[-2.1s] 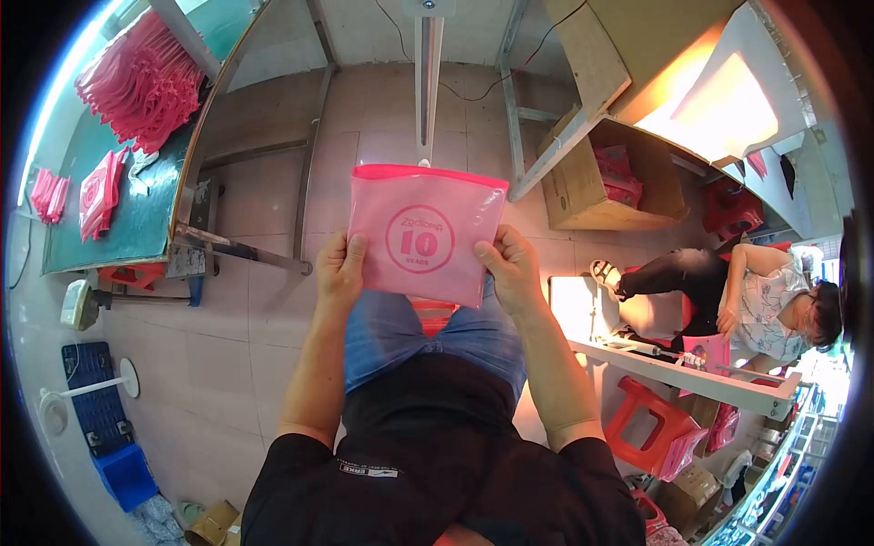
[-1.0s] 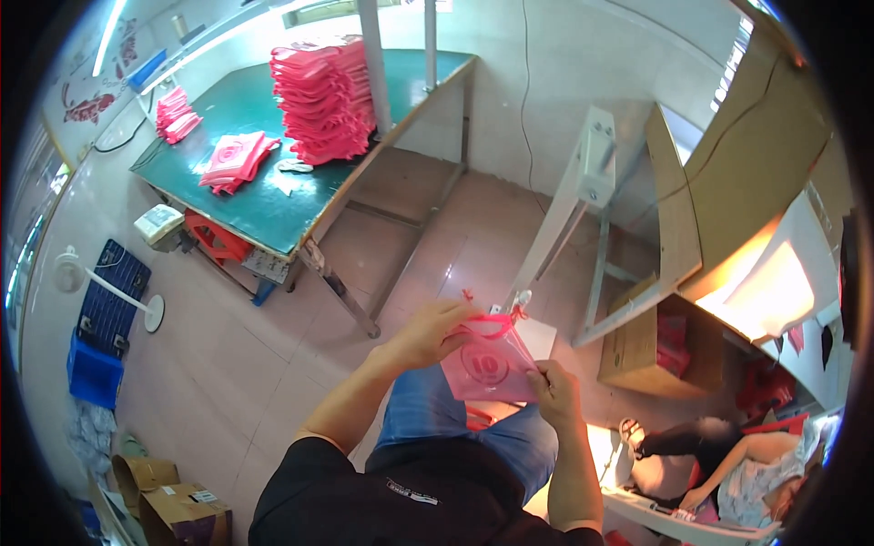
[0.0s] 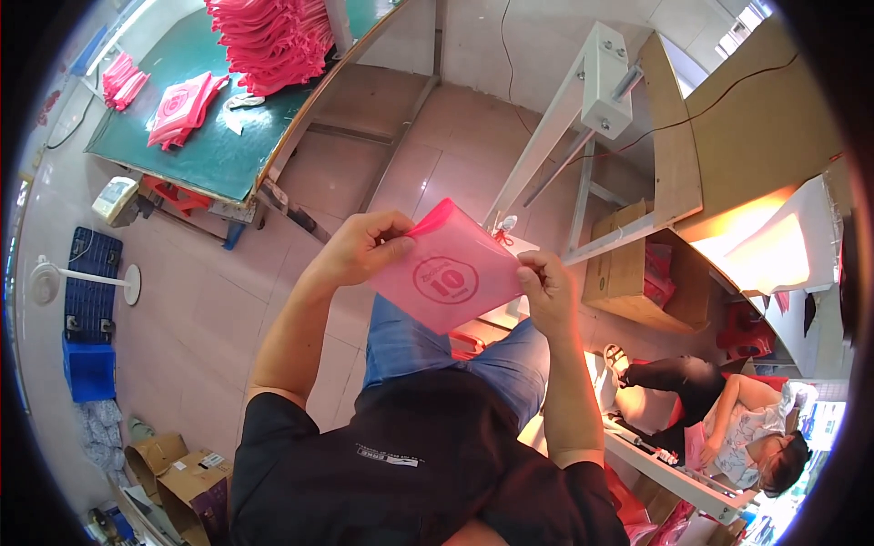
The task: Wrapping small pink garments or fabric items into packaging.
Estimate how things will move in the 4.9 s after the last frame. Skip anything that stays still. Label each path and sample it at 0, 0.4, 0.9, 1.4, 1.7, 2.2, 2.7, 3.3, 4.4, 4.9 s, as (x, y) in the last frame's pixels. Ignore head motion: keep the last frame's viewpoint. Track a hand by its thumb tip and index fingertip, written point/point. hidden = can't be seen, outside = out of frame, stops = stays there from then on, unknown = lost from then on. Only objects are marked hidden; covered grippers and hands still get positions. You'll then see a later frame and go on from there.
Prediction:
pink zip pouch with round logo: (445, 269) (370, 125) outside outside outside outside outside outside outside hidden
left hand: (408, 248)/(412, 237) (307, 141)/(309, 136) (183, 23)/(180, 28) outside outside outside outside (264, 1)/outside (398, 275)/(392, 257) (411, 300)/(403, 264)
right hand: (515, 270)/(518, 262) (535, 307)/(536, 304) (543, 343)/(543, 344) (546, 339)/(545, 343) (546, 339)/(544, 344) (545, 337)/(544, 342) (545, 336)/(544, 341) (542, 334)/(540, 340) (535, 334)/(532, 337) (617, 308)/(614, 309)

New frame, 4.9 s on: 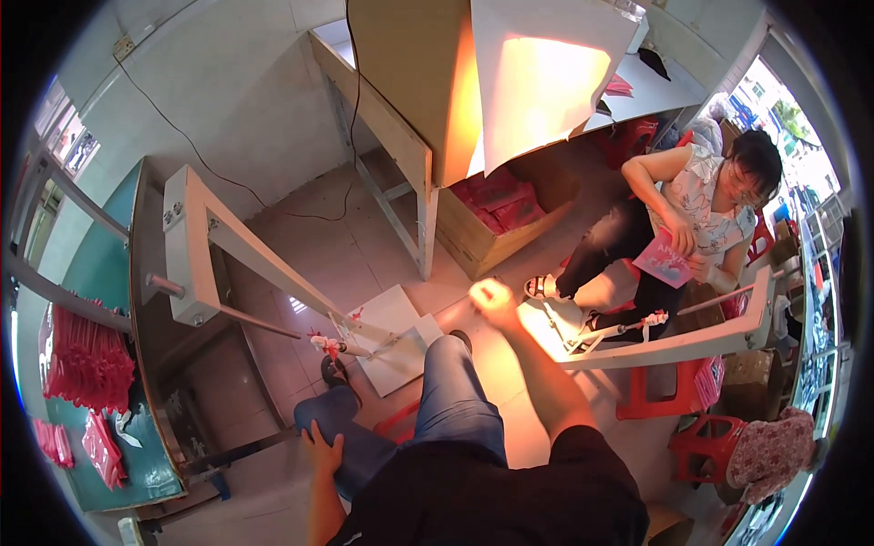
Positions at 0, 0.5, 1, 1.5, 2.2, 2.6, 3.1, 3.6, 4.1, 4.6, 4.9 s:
pink zip pouch with round logo: hidden hidden hidden hidden hidden hidden hidden (502, 256) (400, 388) (353, 407) (351, 409)
right hand: (473, 291)/(473, 293) (488, 135)/(494, 127) (478, 144)/(484, 137) (469, 144)/(474, 138) (459, 132)/(463, 129) (453, 135)/(459, 133) (458, 107)/(463, 107) (510, 242)/(509, 246) (405, 379)/(406, 370) (391, 391)/(389, 377) (385, 397)/(381, 386)

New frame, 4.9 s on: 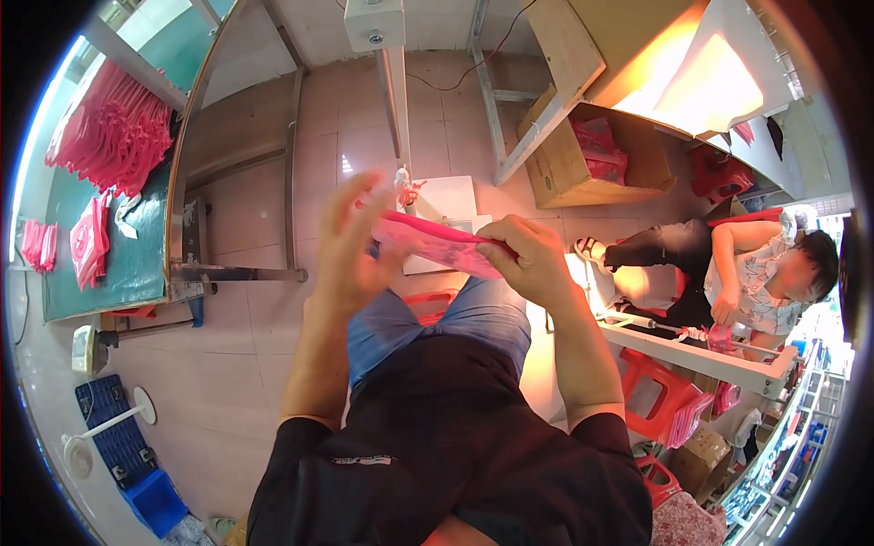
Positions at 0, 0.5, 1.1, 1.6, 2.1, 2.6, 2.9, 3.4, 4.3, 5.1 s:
pink zip pouch with round logo: (434, 246) (437, 256) (434, 269) (443, 274) (447, 279) (456, 271) (462, 274) (462, 259) (448, 212) (427, 209)
left hand: (410, 225)/(405, 198) (430, 246)/(429, 238) (427, 251)/(428, 241) (431, 252)/(430, 243) (436, 256)/(435, 248) (465, 266)/(467, 253) (456, 271)/(452, 259) (454, 264)/(452, 252) (402, 198)/(404, 196) (402, 191)/(404, 195)
right hand: (481, 248)/(484, 233) (470, 264)/(460, 249) (477, 276)/(476, 260) (489, 278)/(496, 264) (492, 278)/(509, 263) (479, 269)/(490, 259) (481, 273)/(492, 263) (489, 257)/(492, 247) (428, 181)/(423, 173) (416, 179)/(419, 186)

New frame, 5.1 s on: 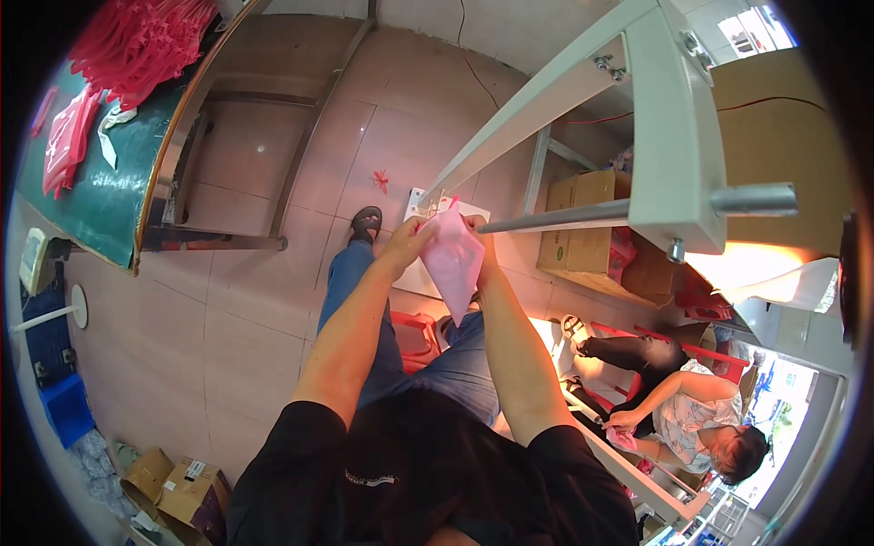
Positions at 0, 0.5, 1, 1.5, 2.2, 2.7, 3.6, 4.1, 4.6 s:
pink zip pouch with round logo: (452, 255) (439, 265) (438, 262) (431, 251) (437, 251) (456, 258) (491, 267) (507, 242) (501, 233)
left hand: (436, 227)/(434, 227) (434, 235)/(425, 237) (432, 234)/(424, 237) (426, 226)/(411, 226) (423, 227)/(412, 228) (427, 231)/(437, 221) (467, 243)/(475, 234) (500, 185)/(492, 177) (528, 159)/(551, 139)
right hand: (455, 218)/(454, 225) (452, 232)/(442, 235) (463, 242)/(465, 247) (446, 242)/(455, 246) (453, 248)/(463, 255) (457, 238)/(446, 237) (526, 239)/(523, 224) (540, 218)/(536, 207) (556, 202)/(565, 198)

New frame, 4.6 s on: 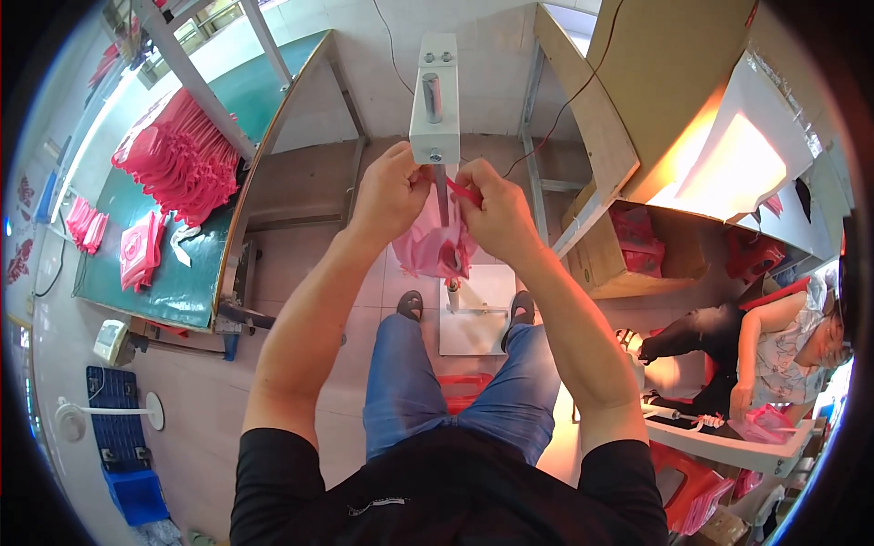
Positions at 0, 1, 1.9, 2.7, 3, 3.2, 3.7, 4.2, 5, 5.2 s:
pink zip pouch with round logo: (436, 232) (446, 246) (451, 262) (453, 262) (452, 272) (450, 273) (453, 274) (445, 250) (424, 219) (428, 221)
left hand: (427, 179)/(434, 161) (425, 230)/(422, 232) (444, 252)/(441, 242) (441, 256)/(436, 256) (439, 265)/(434, 266) (438, 266)/(433, 267) (441, 265)/(435, 266) (409, 242)/(420, 237) (380, 234)/(374, 235) (398, 244)/(390, 246)
right hand: (468, 199)/(467, 191) (463, 228)/(466, 238) (463, 239)/(463, 240) (461, 250)/(462, 255) (462, 264)/(464, 267) (460, 266)/(463, 270) (464, 272)/(462, 275) (471, 221)/(470, 216) (495, 200)/(487, 187) (491, 213)/(480, 200)

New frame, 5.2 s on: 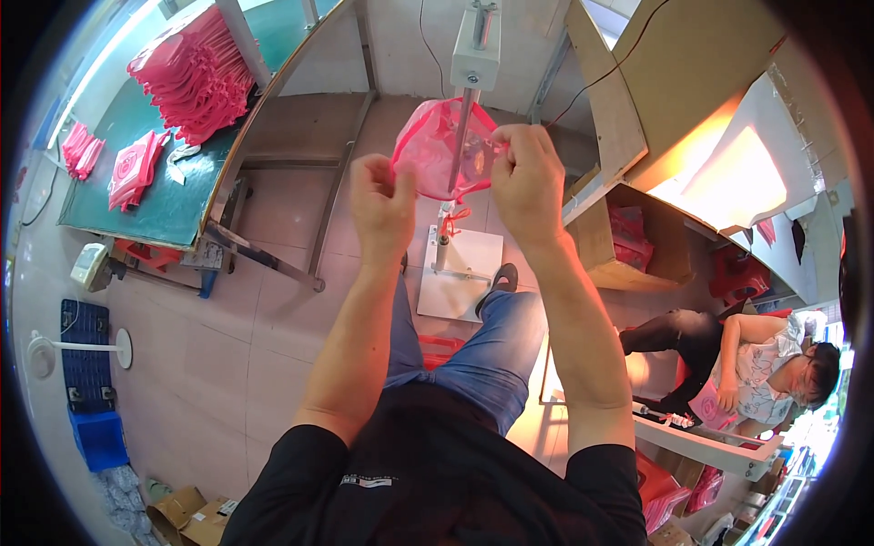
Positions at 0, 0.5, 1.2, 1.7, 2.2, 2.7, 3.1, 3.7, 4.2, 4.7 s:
pink zip pouch with round logo: (444, 149) (465, 148) (452, 145) (453, 146) (468, 139) (427, 147) (430, 182) (404, 214) (382, 217) (451, 270)
left hand: (408, 169)/(400, 170) (439, 175)/(425, 178) (436, 192)/(425, 198) (413, 120)/(407, 120) (435, 103)/(430, 115) (402, 131)/(399, 140) (401, 186)/(401, 197) (388, 236)/(391, 240) (338, 250)/(340, 238) (404, 278)/(406, 264)
right hand: (506, 152)/(499, 136) (475, 188)/(485, 188) (481, 196)/(491, 180) (484, 195)/(489, 189) (465, 189)/(501, 151) (445, 215)/(450, 165) (436, 229)/(440, 204) (427, 227)/(426, 222) (430, 227)/(427, 227) (475, 263)/(470, 246)

